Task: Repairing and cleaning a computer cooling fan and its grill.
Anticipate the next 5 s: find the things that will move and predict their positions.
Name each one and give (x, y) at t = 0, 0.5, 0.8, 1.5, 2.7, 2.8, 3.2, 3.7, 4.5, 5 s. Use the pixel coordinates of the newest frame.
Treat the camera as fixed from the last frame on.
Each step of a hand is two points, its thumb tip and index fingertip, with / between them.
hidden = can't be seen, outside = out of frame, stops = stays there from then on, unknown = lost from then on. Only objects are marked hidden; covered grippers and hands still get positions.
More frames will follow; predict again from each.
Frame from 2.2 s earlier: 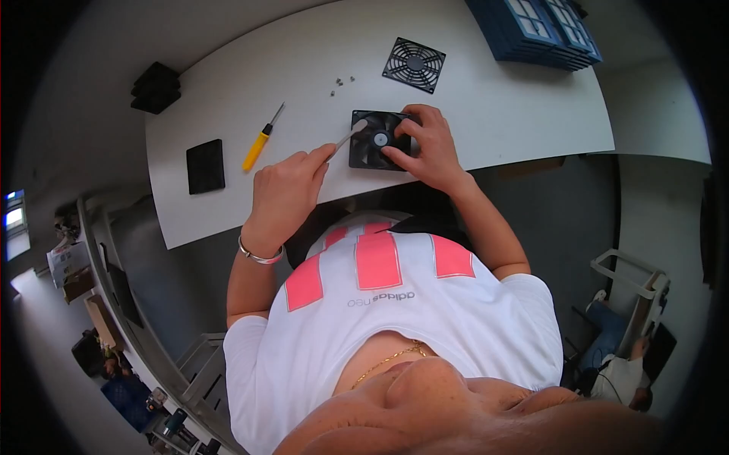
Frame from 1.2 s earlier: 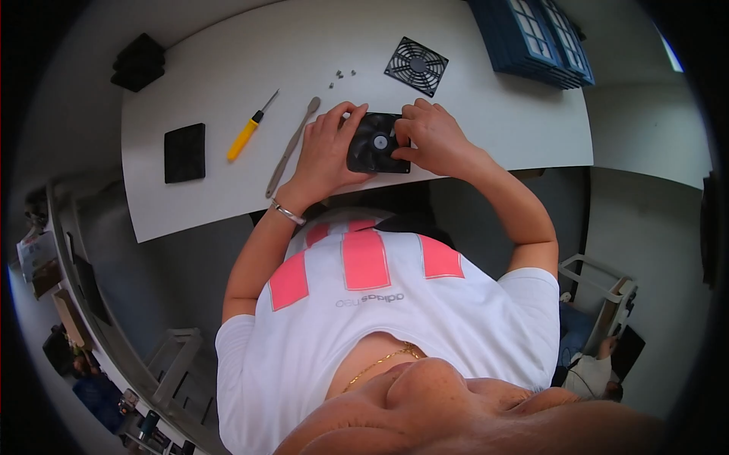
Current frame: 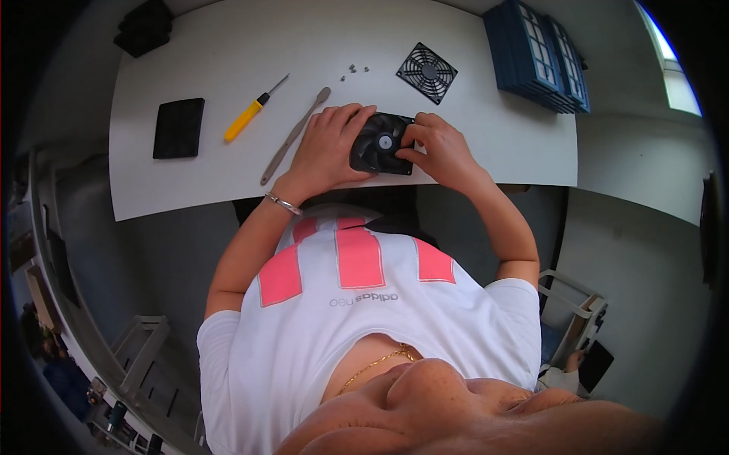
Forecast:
black computer cooling fan: (384, 143) (386, 143) (385, 143) (386, 142) (378, 133) (378, 130) (376, 146) (367, 160) (363, 171) (362, 170)
left hand: (367, 172)/(374, 108) (370, 172)/(372, 109) (370, 171)/(373, 109) (369, 169)/(370, 110) (371, 167)/(371, 101) (377, 172)/(361, 89) (377, 176)/(358, 109) (364, 186)/(356, 118) (353, 171)/(357, 168) (344, 156)/(349, 155)
right hand: (402, 153)/(409, 145) (406, 152)/(415, 142) (403, 154)/(411, 146) (406, 144)/(407, 133) (374, 137)/(376, 128) (385, 128)/(386, 118) (382, 141)/(386, 130) (408, 147)/(390, 149) (391, 144)/(377, 153) (393, 138)/(378, 137)

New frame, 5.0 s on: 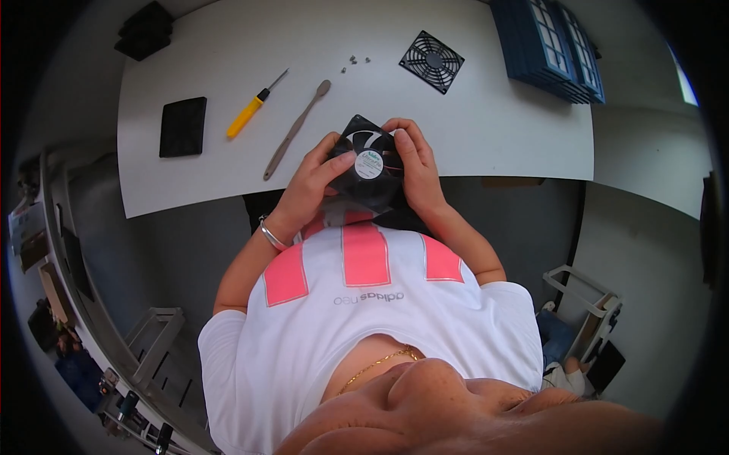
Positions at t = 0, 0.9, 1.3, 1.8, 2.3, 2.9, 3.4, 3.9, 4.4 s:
black computer cooling fan: (367, 163) (389, 124) (367, 129) (362, 131) (358, 131) (357, 131) (358, 129) (426, 97) (407, 127)
gray toothbrush: (295, 129) (295, 128) (276, 133) (326, 137) (343, 146) (292, 117) (284, 112) (287, 118) (337, 135)
left hand: (347, 149)/(354, 148) (289, 151)/(283, 123) (265, 159)/(267, 136) (308, 152)/(322, 134) (319, 154)/(332, 142) (273, 144)/(276, 119) (275, 135)/(273, 115) (278, 136)/(280, 116) (323, 153)/(333, 130)
right hand: (398, 130)/(383, 129) (366, 148)/(366, 142) (377, 161)/(387, 87) (373, 166)/(374, 92) (371, 160)/(373, 94) (371, 158)/(374, 95) (352, 163)/(346, 93) (470, 89)/(407, 66) (453, 110)/(391, 98)

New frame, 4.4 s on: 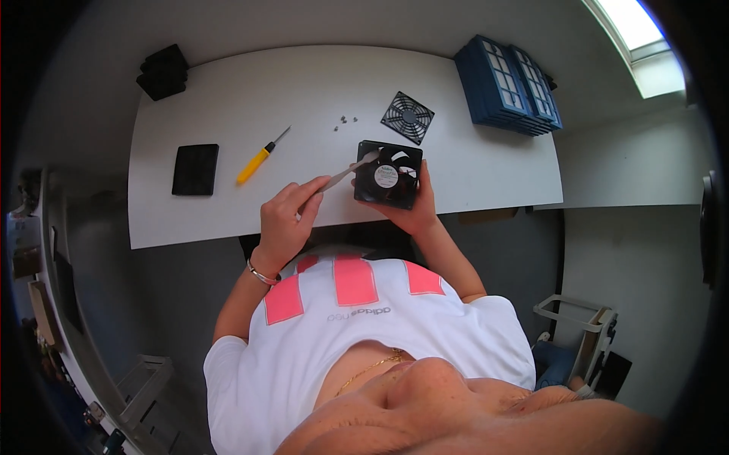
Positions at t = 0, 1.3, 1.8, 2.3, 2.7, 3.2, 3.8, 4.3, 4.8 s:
black computer cooling fan: (387, 175) (398, 182) (394, 187) (399, 187) (398, 189) (401, 183) (389, 191) (387, 188) (394, 189)
gray toothbrush: (331, 182) (327, 201) (332, 196) (335, 205) (330, 206) (334, 206) (316, 217) (317, 210) (333, 202)
left hand: (319, 199)/(327, 179) (316, 211)/(324, 195) (316, 208)/(324, 192) (325, 215)/(334, 198) (316, 216)/(324, 200) (326, 216)/(334, 200) (306, 228)/(313, 213) (306, 220)/(311, 206) (317, 216)/(323, 201)
right hand: (424, 157)/(373, 152) (431, 162)/(390, 162) (425, 161)/(378, 167) (425, 168)/(398, 174) (439, 167)/(399, 167) (432, 164)/(394, 168) (419, 165)/(389, 178) (422, 166)/(385, 172) (423, 167)/(391, 177)

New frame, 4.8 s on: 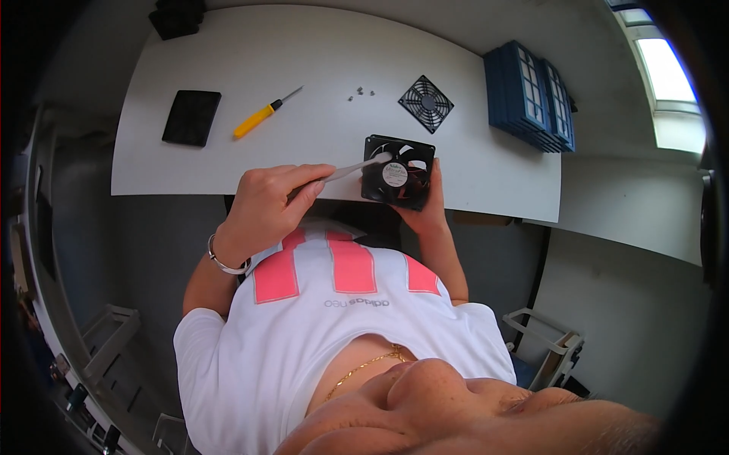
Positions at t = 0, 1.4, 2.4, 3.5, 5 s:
gray toothbrush: (336, 174) (336, 176) (329, 182) (335, 177) (289, 133)
left hand: (316, 187)/(325, 172) (322, 184)/(333, 172) (315, 192)/(326, 173) (325, 185)/(336, 170) (277, 150)/(283, 131)
right hand: (433, 158)/(397, 160) (446, 154)/(394, 145) (436, 158)/(390, 153) (444, 157)/(395, 150) (442, 150)/(389, 141)

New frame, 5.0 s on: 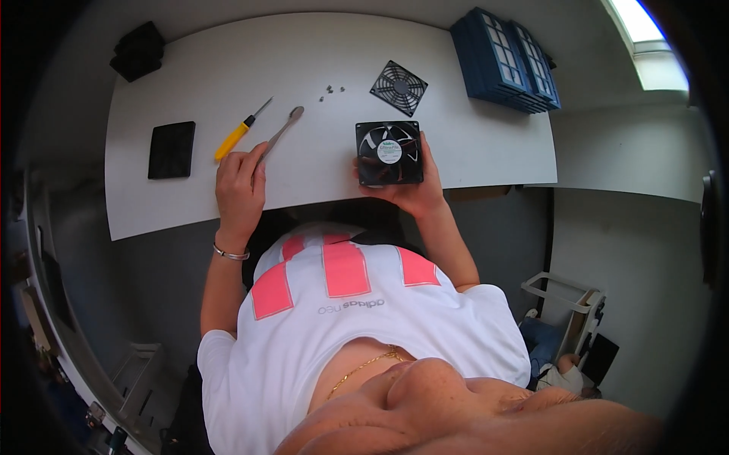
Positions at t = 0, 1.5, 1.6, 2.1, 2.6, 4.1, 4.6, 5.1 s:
black computer cooling fan: (388, 152) (351, 161) (366, 157) (398, 137) stops
gray toothbrush: (269, 146) (273, 153) (273, 153) (272, 152) (241, 171) (251, 175) (266, 161) (262, 166)
black square fan grill: (399, 88) (419, 92) (444, 89) (337, 193) (316, 168) (315, 171) (319, 172) (313, 182)
left hand: (261, 164)/(263, 145) (346, 194)/(334, 134) (361, 188)/(351, 129) (277, 181)/(273, 148) (232, 196)/(234, 177) (245, 185)/(246, 169) (282, 181)/(281, 169) (278, 180)/(275, 194)
right hand: (424, 132)/(370, 134) (411, 114)/(437, 83) (436, 119)/(452, 89) (349, 226)/(351, 167) (324, 202)/(332, 137) (331, 206)/(323, 157) (341, 165)/(328, 172) (330, 174)/(317, 183)

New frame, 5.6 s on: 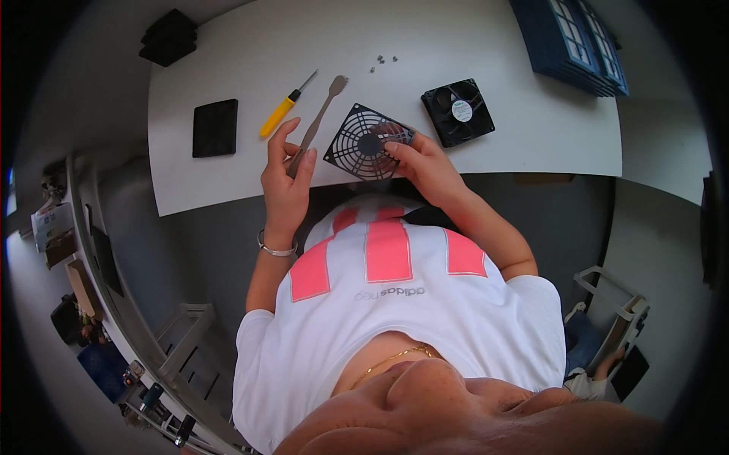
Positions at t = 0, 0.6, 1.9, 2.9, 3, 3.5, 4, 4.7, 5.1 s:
gray toothbrush: (310, 132) (352, 142) (329, 163) (338, 151) (346, 153) (335, 172) (326, 151) (334, 148) (323, 157)
black square fan grill: (369, 143) (375, 139) (385, 139) (378, 142) (380, 142) (380, 142) (380, 141) (371, 152) (373, 142)
left hand: (313, 150)/(310, 128) (340, 162)/(351, 142) (315, 175)/(319, 156) (328, 167)/(334, 147) (330, 170)/(338, 149) (318, 183)/(324, 163) (316, 171)/(321, 151) (321, 165)/(328, 145) (312, 179)/(318, 159)
right hand: (386, 142)/(374, 135) (385, 144)/(375, 130) (391, 146)/(385, 122) (387, 150)/(374, 137) (387, 150)/(373, 137) (389, 150)/(375, 135) (387, 150)/(376, 134) (392, 136)/(371, 134) (394, 133)/(375, 127)

